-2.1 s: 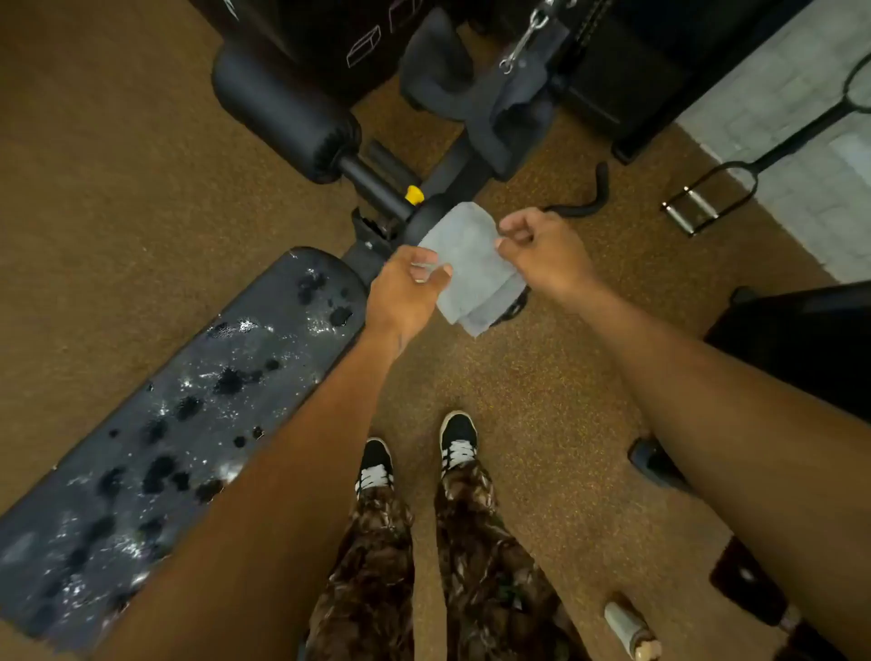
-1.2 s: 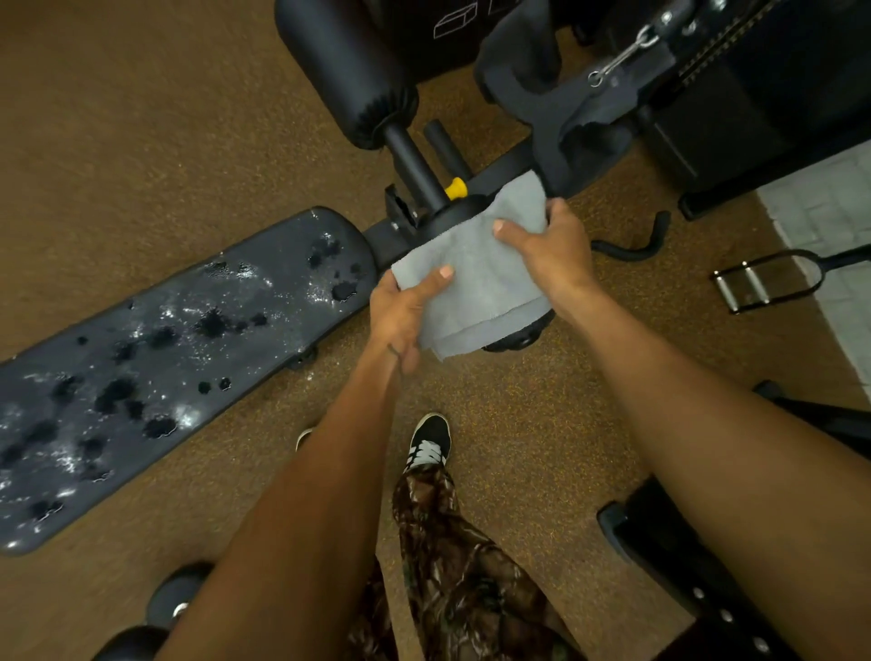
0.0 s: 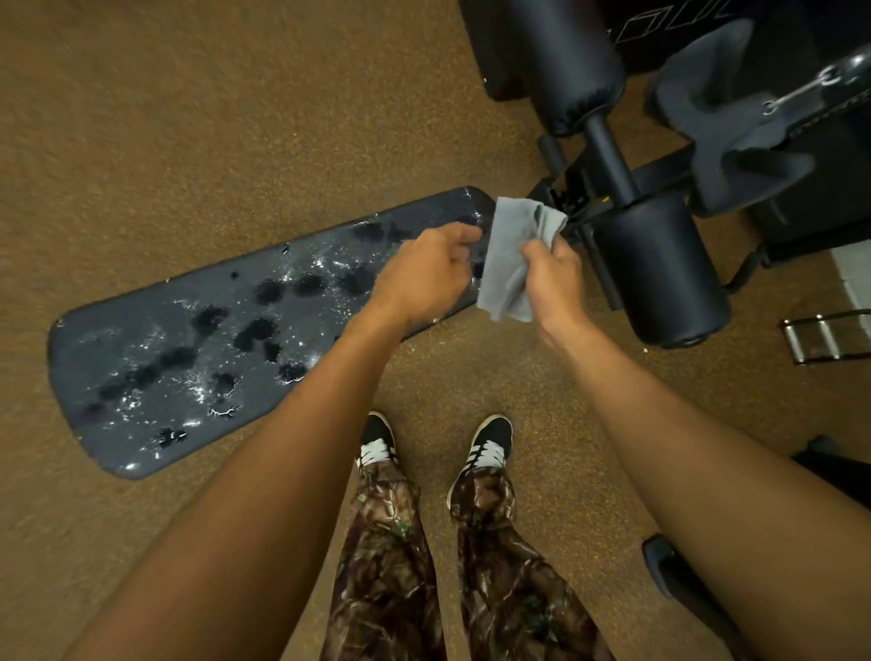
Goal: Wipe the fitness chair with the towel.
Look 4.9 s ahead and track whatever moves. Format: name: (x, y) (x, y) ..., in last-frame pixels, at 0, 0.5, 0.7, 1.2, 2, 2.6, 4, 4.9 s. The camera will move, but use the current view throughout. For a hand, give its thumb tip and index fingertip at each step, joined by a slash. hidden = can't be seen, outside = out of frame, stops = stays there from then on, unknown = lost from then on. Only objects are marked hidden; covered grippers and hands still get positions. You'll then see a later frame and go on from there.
gray towel: (517, 256) (473, 267) (471, 267) (476, 273) (482, 233) (483, 270) (484, 260) (430, 299)
left hand: (460, 262)/(478, 233) (437, 320)/(429, 278) (437, 314)/(431, 266) (442, 317)/(431, 261) (446, 311)/(433, 261) (446, 311)/(433, 261) (447, 313)/(427, 257) (414, 339)/(404, 262)
right hand: (527, 244)/(523, 224) (467, 292)/(465, 248) (454, 295)/(458, 246) (476, 301)/(464, 255) (475, 250)/(476, 208) (490, 306)/(469, 266) (482, 280)/(483, 257) (418, 317)/(413, 299)

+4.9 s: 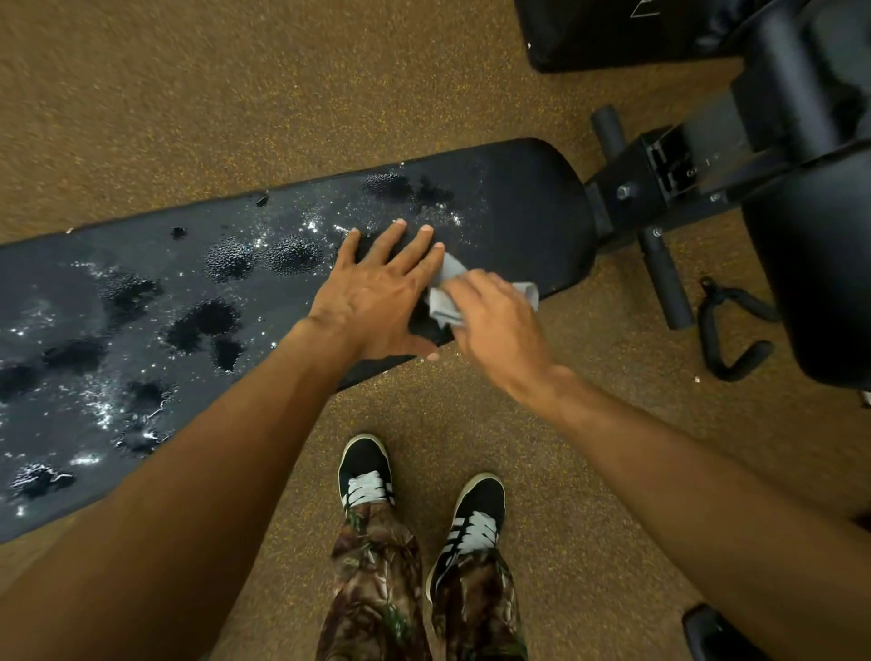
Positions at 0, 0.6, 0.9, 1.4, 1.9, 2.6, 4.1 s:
gray towel: (474, 292) (484, 250) (512, 310) (491, 272) (543, 216) (490, 162) (530, 261)
right hand: (453, 316)/(448, 289) (454, 279)/(457, 250) (518, 273)/(516, 259) (489, 258)/(517, 202) (503, 224)/(523, 184) (452, 177)/(454, 140) (502, 295)/(499, 247)

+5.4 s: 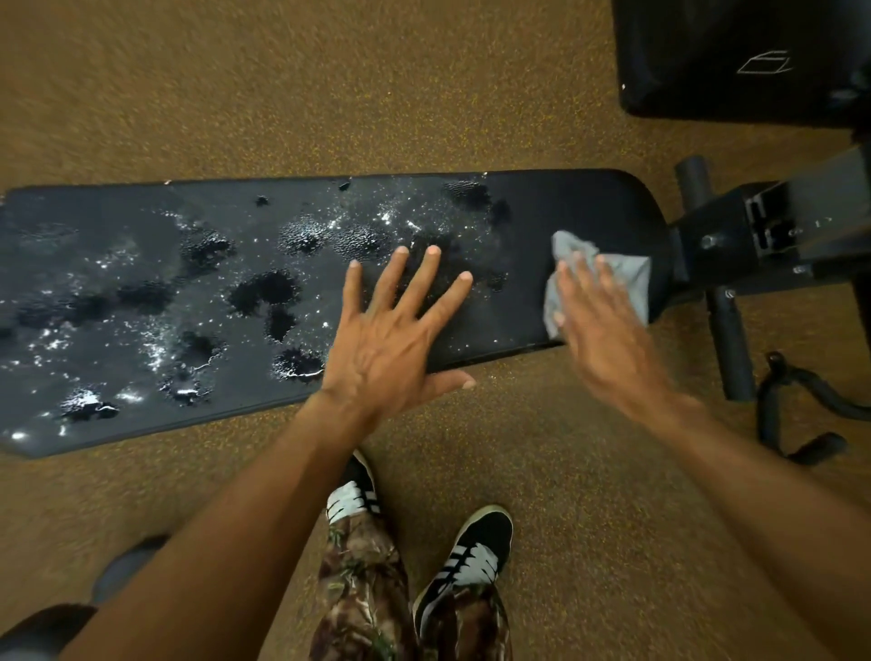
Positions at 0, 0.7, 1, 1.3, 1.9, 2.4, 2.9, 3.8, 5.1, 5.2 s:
gray towel: (595, 284) (605, 254) (529, 188) (577, 222) (518, 224) (491, 225) (444, 225) (520, 193) (512, 251) (507, 234)
left hand: (476, 377)/(459, 269) (461, 366)/(443, 270) (463, 365)/(445, 268) (461, 365)/(443, 268) (462, 363)/(445, 268) (460, 361)/(445, 269) (462, 360)/(445, 272) (448, 358)/(428, 267) (373, 354)/(357, 218) (373, 363)/(359, 218)
right hand: (564, 309)/(567, 261) (578, 276)/(583, 228) (493, 199)/(495, 161) (561, 250)/(549, 202) (502, 249)/(486, 205) (483, 252)/(459, 209) (432, 255)/(411, 215) (488, 210)/(483, 176) (497, 281)/(493, 229) (479, 247)/(488, 210)

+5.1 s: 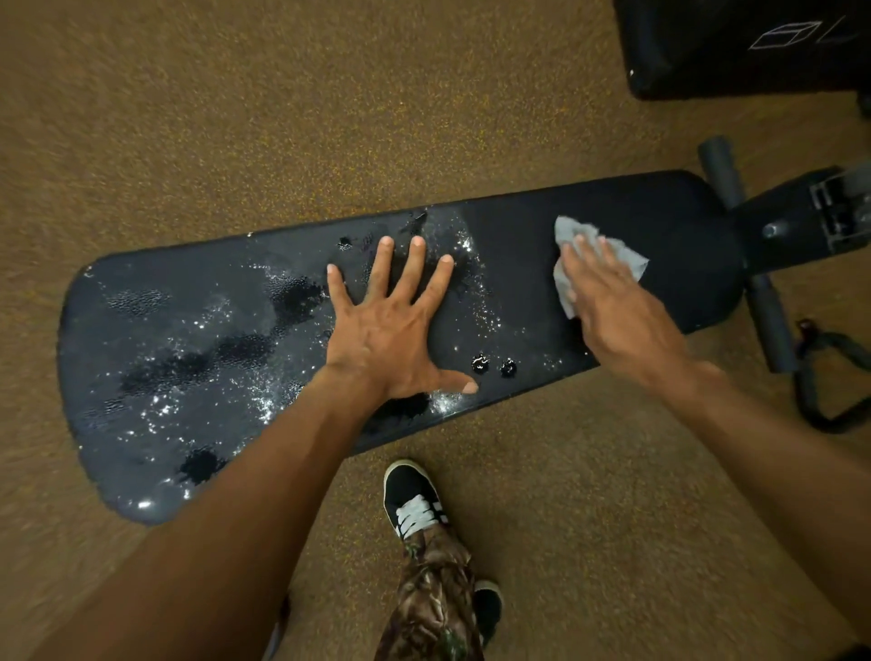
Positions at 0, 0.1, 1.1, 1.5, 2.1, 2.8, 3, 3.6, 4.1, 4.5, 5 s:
gray towel: (595, 264) (589, 248) (603, 348) (554, 366) (544, 384) (544, 378) (684, 321) (728, 292) (651, 198) (522, 315) (551, 353)
right hand: (581, 294)/(573, 244) (562, 264)/(563, 225) (570, 362)/(584, 320) (517, 381)/(537, 340) (505, 398)/(538, 353) (510, 386)/(550, 347) (660, 324)/(697, 301) (700, 282)/(732, 258) (604, 198)/(591, 185) (479, 338)/(471, 286) (512, 369)/(513, 323)

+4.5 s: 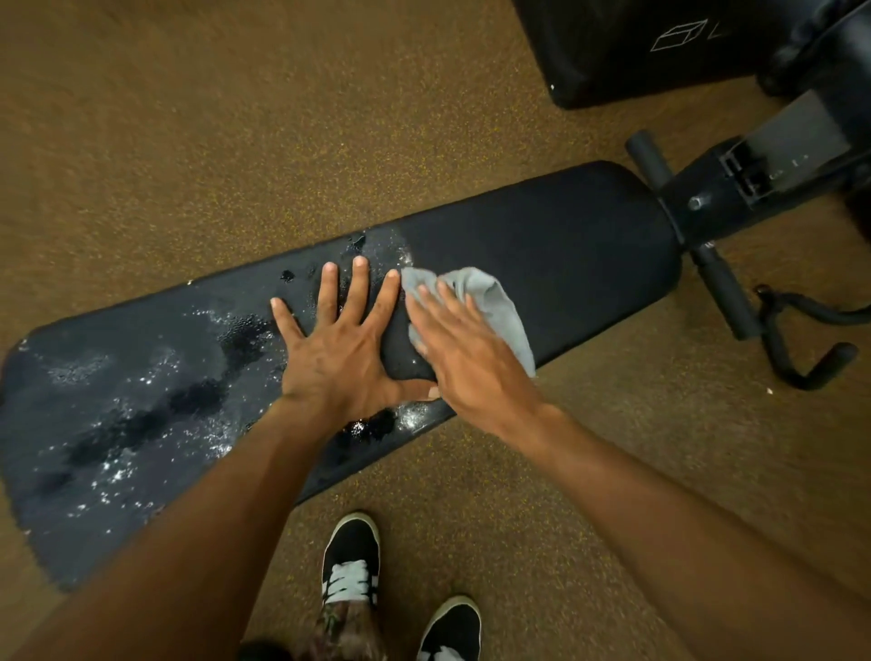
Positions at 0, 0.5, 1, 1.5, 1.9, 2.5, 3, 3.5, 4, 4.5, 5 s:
gray towel: (472, 318) (507, 350) (456, 416) (467, 397) (465, 339) (431, 284) (428, 257) (435, 230) (397, 240) (389, 275) (342, 279)
left hand: (446, 386)/(390, 266) (447, 389)/(390, 266) (429, 373)/(389, 266) (419, 366)/(385, 270) (397, 383)/(371, 309) (377, 437)/(340, 346) (383, 446)/(339, 343) (386, 442)/(340, 342) (387, 444)/(340, 341) (387, 443)/(340, 341) (342, 356)/(327, 335)
right hand: (433, 347)/(419, 298) (473, 372)/(466, 328) (430, 448)/(423, 400) (436, 428)/(434, 378) (426, 348)/(436, 304) (394, 297)/(398, 255) (394, 266)/(399, 230) (433, 256)/(414, 215) (392, 264)/(381, 231) (384, 304)/(364, 264) (376, 278)/(382, 230)

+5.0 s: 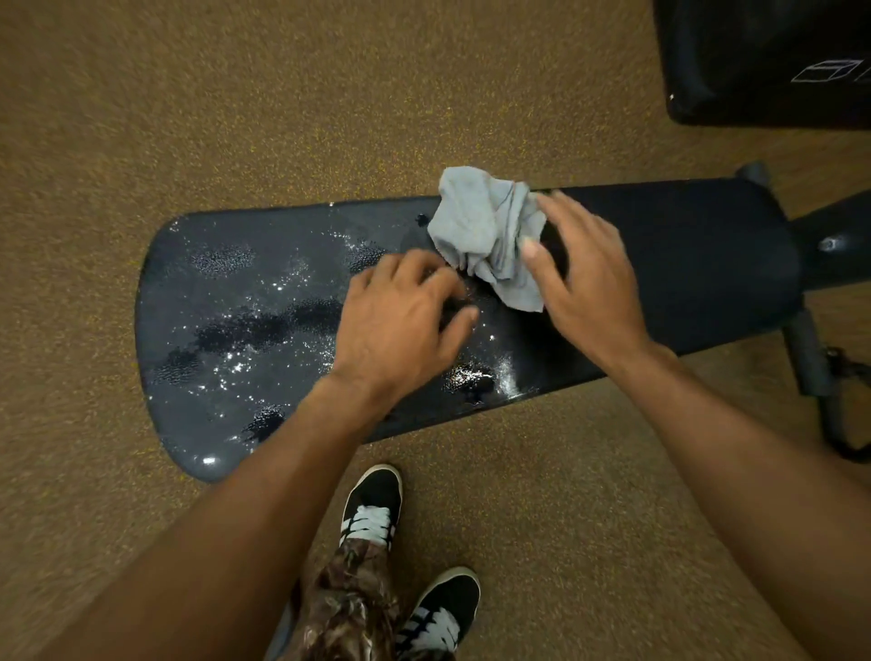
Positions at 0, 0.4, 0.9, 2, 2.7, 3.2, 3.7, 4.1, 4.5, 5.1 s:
gray towel: (489, 234) (496, 237) (497, 227) (465, 231) (429, 286) (408, 258) (444, 264) (475, 373) (471, 323) (458, 329)
left hand: (477, 308)/(457, 285) (484, 292)/(515, 232) (465, 244)/(525, 211) (463, 255)/(484, 207) (431, 328)/(435, 287) (413, 285)/(418, 244) (437, 282)/(457, 233) (466, 404)/(487, 345) (459, 353)/(478, 299) (449, 353)/(467, 295)
right hand: (529, 240)/(538, 196) (478, 369)/(571, 305) (472, 369)/(571, 301) (469, 370)/(567, 300) (470, 373)/(569, 301) (438, 403)/(500, 301) (532, 326)/(528, 275) (543, 320)/(540, 266) (569, 315)/(560, 260) (592, 328)/(582, 278)

